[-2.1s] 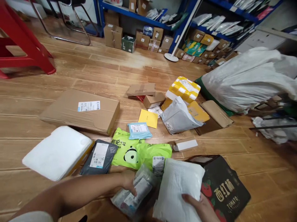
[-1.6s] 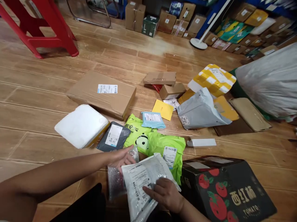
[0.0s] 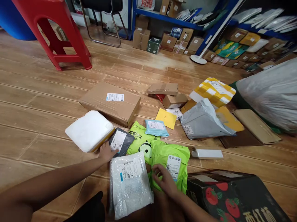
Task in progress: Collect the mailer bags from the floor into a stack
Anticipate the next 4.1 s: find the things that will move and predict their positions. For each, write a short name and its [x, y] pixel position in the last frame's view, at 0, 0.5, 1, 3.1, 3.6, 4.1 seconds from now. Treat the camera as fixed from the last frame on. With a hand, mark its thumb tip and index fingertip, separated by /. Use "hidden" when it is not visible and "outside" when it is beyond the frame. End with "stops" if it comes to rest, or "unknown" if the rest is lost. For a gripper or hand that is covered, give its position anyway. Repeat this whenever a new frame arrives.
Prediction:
white bubble mailer: [131, 184] [131, 184] [143, 184] [134, 169] [137, 176] [180, 173]
dark gray mailer: [120, 142] [131, 147] [125, 190] [121, 193] [113, 179] [161, 175]
lime green mailer: [170, 165] [170, 165] [170, 169] [158, 169] [158, 169] [141, 170]
left hand: [116, 150]/[109, 142] [119, 147]/[120, 146] [132, 175]/[140, 163] unknown
right hand: [153, 176]/[151, 170] [144, 177]/[141, 173] [154, 151]/[153, 143] [135, 209]/[135, 190] [139, 211]/[136, 182] [177, 185]/[173, 182]

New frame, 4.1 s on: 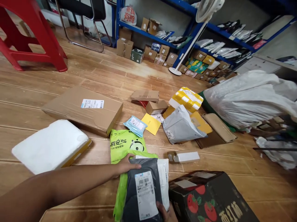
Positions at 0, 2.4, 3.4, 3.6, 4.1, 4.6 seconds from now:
white bubble mailer: [162, 184] [136, 207] [117, 207] [119, 204] [119, 206] [119, 209]
dark gray mailer: [143, 191] [109, 210] [86, 212] [90, 209] [90, 211] [91, 213]
lime green mailer: [122, 188] [101, 175] [92, 168] [93, 166] stops
lime green mailer: [127, 144] [127, 144] [124, 145] [125, 143] [145, 146] [155, 163]
light gray mailer: [181, 126] [172, 146] [148, 167] stops
left hand: [141, 167]/[134, 157] [109, 199]/[108, 195] [82, 193]/[90, 179] [86, 191]/[89, 178] unknown
right hand: [161, 199]/[157, 195] [187, 151]/[186, 148] [125, 166]/[123, 151] [127, 151]/[124, 145] [156, 148]/[157, 146] [153, 178]/[156, 181]

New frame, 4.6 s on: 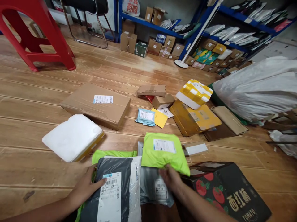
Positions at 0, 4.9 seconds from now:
white bubble mailer: [135, 189] [131, 181]
light gray mailer: [154, 184] [117, 150]
left hand: [106, 175]/[99, 165] [101, 178]/[98, 174]
right hand: [162, 166]/[166, 168] [129, 186]/[134, 166]

